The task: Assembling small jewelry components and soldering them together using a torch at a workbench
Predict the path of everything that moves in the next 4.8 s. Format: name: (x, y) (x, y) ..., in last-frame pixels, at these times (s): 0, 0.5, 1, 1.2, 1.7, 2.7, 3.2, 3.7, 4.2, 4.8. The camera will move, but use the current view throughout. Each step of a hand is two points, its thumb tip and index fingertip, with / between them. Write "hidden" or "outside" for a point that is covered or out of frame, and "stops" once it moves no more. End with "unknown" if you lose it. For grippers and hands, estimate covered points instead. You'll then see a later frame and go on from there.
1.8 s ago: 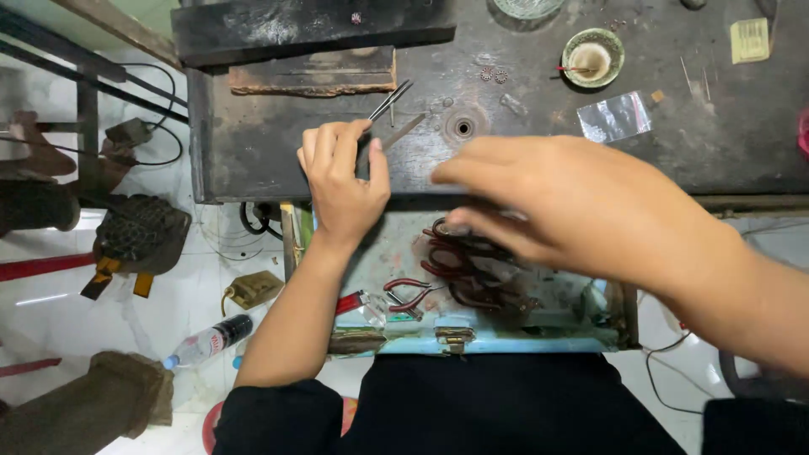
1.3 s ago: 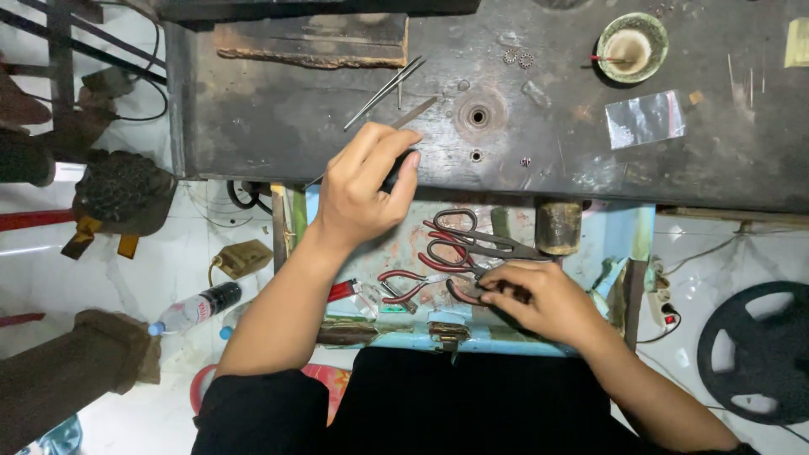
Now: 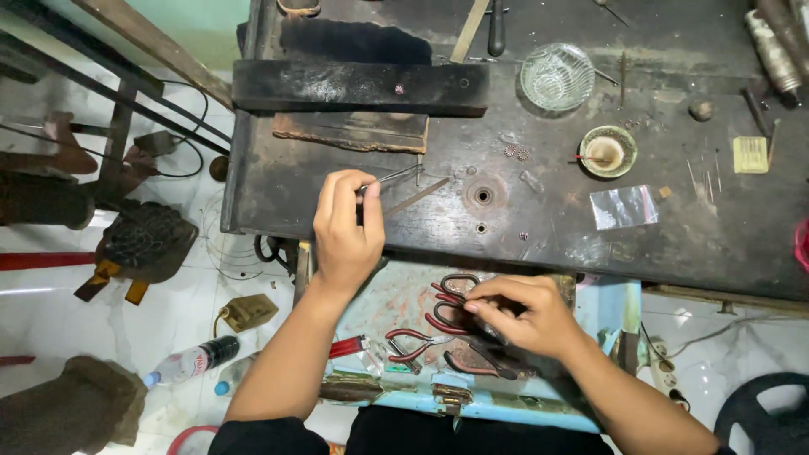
metal tweezers: (388, 178) hidden hidden hidden hidden hidden hidden hidden (474, 237) (481, 270)
slim needle file: (402, 206) (402, 206) (402, 206) (402, 206) (385, 226) (389, 224) (403, 219) (359, 214) (341, 208) (341, 208)
left hand: (372, 186)/(374, 187) (322, 156)/(294, 144) (316, 139)/(258, 115) (318, 143)/(260, 119) (325, 167)/(271, 138) (294, 142)/(255, 116) (373, 198)/(374, 188) (363, 198)/(380, 193) (460, 251)/(473, 237) (490, 265)/(489, 262)
right hand: (471, 303)/(467, 298) (471, 175)/(470, 145) (416, 41)/(412, 43) (417, 47)/(414, 45) (427, 70)/(425, 65) (413, 126)/(413, 111) (485, 128)/(491, 110) (590, 205)/(605, 197) (523, 242)/(512, 236) (516, 236)/(522, 224)

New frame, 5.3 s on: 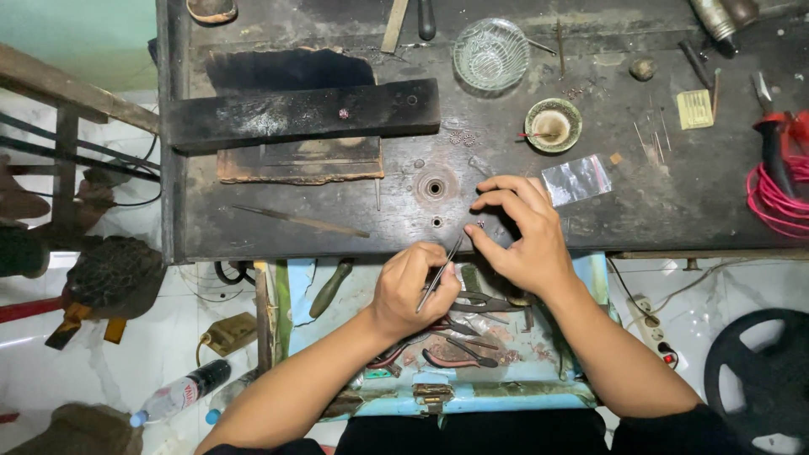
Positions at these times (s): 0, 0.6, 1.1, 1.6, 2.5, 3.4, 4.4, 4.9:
metal tweezers: (440, 272) (373, 239) (329, 165) (332, 163) (332, 165) (326, 157) stops
left hand: (450, 265)/(445, 267) (382, 219)/(378, 229) (328, 150)/(328, 162) (334, 147)/(333, 157) (336, 148)/(334, 157) (329, 139)/(328, 145) stops
right hand: (468, 226)/(475, 209) (424, 245)/(420, 225) (341, 229)/(340, 157) (340, 237)/(345, 155) (338, 243)/(344, 154) stops

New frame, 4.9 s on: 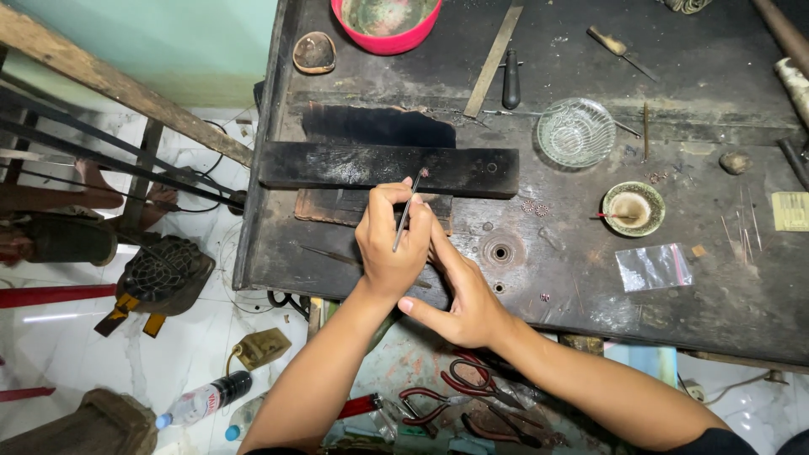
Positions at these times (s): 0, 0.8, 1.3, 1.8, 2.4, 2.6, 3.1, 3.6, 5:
metal tweezers: (407, 211) (407, 211) (408, 211) (407, 211) (405, 210) (404, 207) (403, 213) (401, 215) (482, 399)
small green ceramic cup: (632, 209) (632, 209) (632, 209) (632, 209) (632, 209) (632, 209) (632, 209) (632, 209) (592, 222)
thin red-handled brush: (609, 215) (609, 215) (609, 215) (609, 215) (609, 215) (609, 215) (609, 215) (609, 215) (570, 229)
left hand: (410, 196)/(408, 202) (410, 196)/(409, 202) (411, 196)/(409, 202) (410, 197)/(408, 203) (410, 201)/(406, 207) (409, 201)/(405, 207) (409, 200)/(407, 208) (410, 203)/(405, 209) (432, 293)/(437, 280)
right hand: (401, 303)/(424, 211) (401, 302)/(424, 210) (401, 301)/(424, 209) (401, 302)/(424, 211) (399, 305)/(423, 214) (400, 304)/(422, 214) (401, 304)/(423, 214) (401, 307)/(423, 217) (574, 252)/(626, 177)

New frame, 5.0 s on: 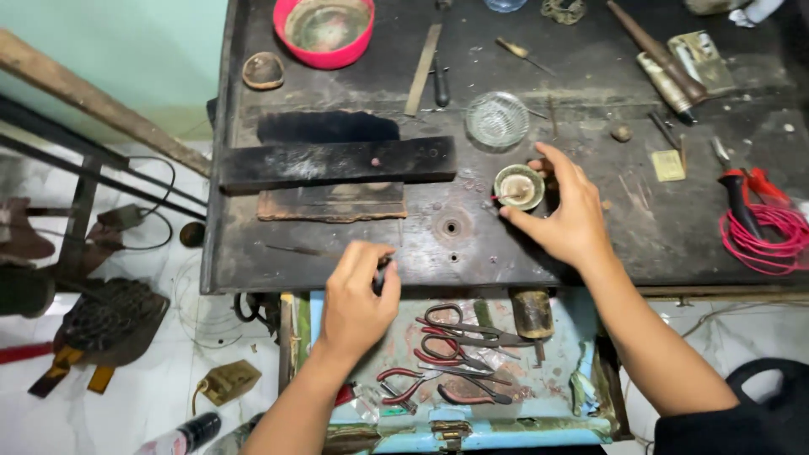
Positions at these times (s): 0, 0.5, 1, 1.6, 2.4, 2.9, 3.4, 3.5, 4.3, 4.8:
small green ceramic cup: (518, 188) (407, 233) (414, 233) stops
thin red-handled brush: (502, 197) (389, 250) (393, 246) (409, 245) (411, 238) (409, 241) (404, 243) stops
slim needle file: (310, 252) (264, 262) (281, 256) stops
left hand: (391, 263)/(394, 251) (335, 249)/(331, 252) (384, 256)/(375, 239) (402, 263)/(396, 246) (397, 248)/(401, 247) (389, 247)/(392, 246) (384, 251)/(384, 252) (383, 251)/(384, 254) stops
right hand: (508, 216)/(536, 146) (405, 263)/(408, 190) (407, 262)/(420, 190) (560, 252)/(563, 237) (590, 295)/(594, 285) (565, 325)/(566, 311) (531, 369)/(523, 360) (522, 379)/(514, 369) (507, 384)/(508, 377) (532, 407)/(517, 406)

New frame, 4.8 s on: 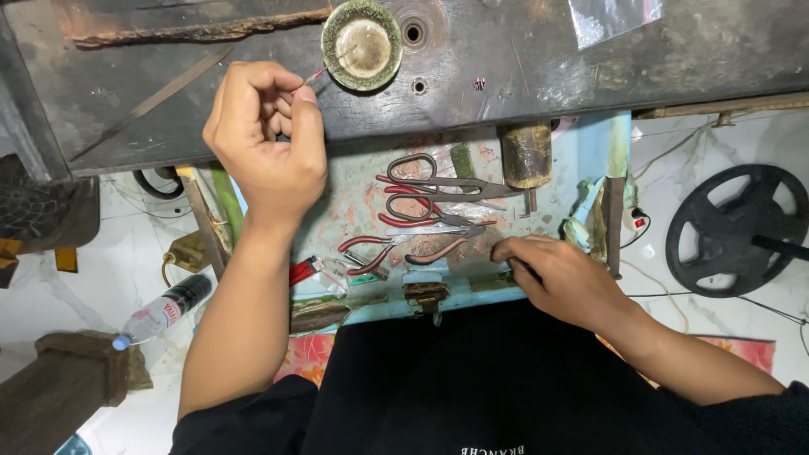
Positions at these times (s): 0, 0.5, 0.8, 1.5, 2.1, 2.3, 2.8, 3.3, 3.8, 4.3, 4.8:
thin red-handled brush: (324, 70) (317, 70) (320, 74) (325, 66) (328, 49) (333, 47) (333, 52) (336, 59) (336, 58) outside outside
left hand: (295, 87)/(297, 95) (290, 87)/(295, 92) (296, 90)/(300, 94) (300, 92)/(303, 94) (313, 67)/(318, 69) (313, 66)/(317, 69) (313, 70)/(318, 75) (313, 75)/(318, 80) (311, 74)/(319, 81) (257, 31)/(266, 28) outside
right hand: (516, 261)/(499, 261) (490, 284)/(481, 281) (481, 300)/(479, 289) (481, 296)/(480, 289) (492, 277)/(485, 285) (488, 276)/(494, 285) (503, 292)/(502, 292) (514, 257)/(501, 238) (512, 251)/(500, 247) (490, 69)/(495, 47) outside

